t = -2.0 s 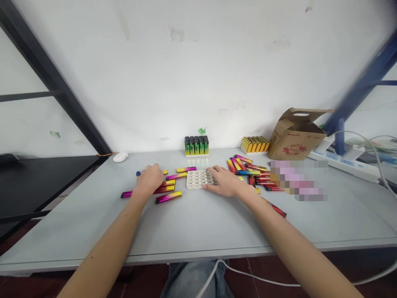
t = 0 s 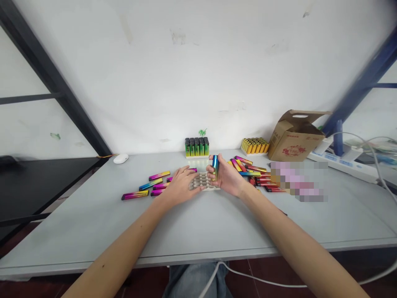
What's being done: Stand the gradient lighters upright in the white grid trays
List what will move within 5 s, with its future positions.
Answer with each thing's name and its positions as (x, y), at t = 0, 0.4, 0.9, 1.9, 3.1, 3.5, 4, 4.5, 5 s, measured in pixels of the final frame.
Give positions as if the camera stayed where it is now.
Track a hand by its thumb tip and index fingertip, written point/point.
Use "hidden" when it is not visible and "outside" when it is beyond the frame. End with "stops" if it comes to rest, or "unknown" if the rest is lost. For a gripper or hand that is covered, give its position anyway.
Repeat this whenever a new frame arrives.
blue-yellow gradient lighter: (215, 167) (218, 168) (222, 166) (212, 173) (200, 175) stops
white grid tray: (205, 182) (207, 187) (206, 186) (206, 186) (210, 188) stops
left hand: (202, 188)/(200, 176) (201, 184)/(199, 176) (199, 182)/(200, 179) (193, 177)/(194, 174) (200, 198)/(196, 184) (201, 197)/(198, 180) (192, 180)/(186, 177) (163, 181)/(157, 183) (165, 181)/(161, 184)
right hand: (215, 154)/(211, 161) (221, 156)/(221, 167) (222, 160)/(223, 167) (211, 164)/(208, 173) (197, 176)/(196, 174) (199, 174)/(198, 174) (199, 179)/(196, 178) (203, 173)/(203, 164) (203, 174)/(202, 165)

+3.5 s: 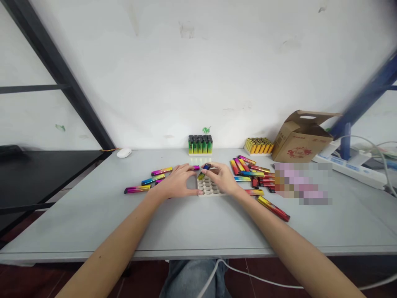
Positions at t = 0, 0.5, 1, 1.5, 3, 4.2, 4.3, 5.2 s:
blue-yellow gradient lighter: (153, 179) (153, 179) hidden hidden (226, 159) (219, 166) (218, 167) (216, 168)
left hand: (203, 194)/(200, 177) (195, 177)/(189, 174) (166, 177)/(160, 179) (168, 177)/(163, 180) (192, 161)/(194, 166) (189, 159)/(192, 169) (189, 159)/(192, 169) (185, 154)/(191, 169)
right hand: (202, 171)/(201, 171) (201, 177)/(198, 175) (206, 170)/(206, 161) (206, 172)/(205, 162) (225, 147)/(221, 156) (218, 160)/(219, 166) (217, 162)/(217, 167) (217, 160)/(213, 163)

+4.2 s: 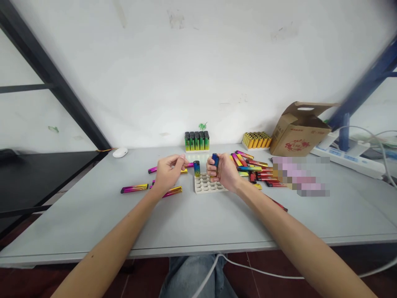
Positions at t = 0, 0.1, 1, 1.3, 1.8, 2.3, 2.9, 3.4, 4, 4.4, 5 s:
blue-yellow gradient lighter: (215, 162) (214, 163) (212, 165) (211, 158) (203, 167) (203, 167) (202, 164) stops
blue-yellow gradient lighter: (240, 174) (240, 174) (240, 174) (240, 174) (240, 174) (240, 174) (240, 174) (237, 174) (233, 174) (223, 153) (216, 161)
left hand: (185, 156)/(187, 166) (184, 156)/(187, 166) (179, 151)/(187, 166) (178, 153)/(187, 161) (195, 171)/(195, 171) (196, 173)/(194, 175) (173, 166)/(176, 164) (183, 167)/(187, 164) (185, 168)/(187, 168) stops
right hand: (214, 156)/(215, 162) (213, 158)/(213, 164) (213, 155)/(209, 159) (212, 151)/(209, 153) (203, 169)/(200, 170) (204, 173)/(203, 171) (206, 170)/(204, 168) (223, 159)/(216, 154) (231, 180)/(231, 176) (225, 145)/(221, 146) (221, 149)/(217, 158)

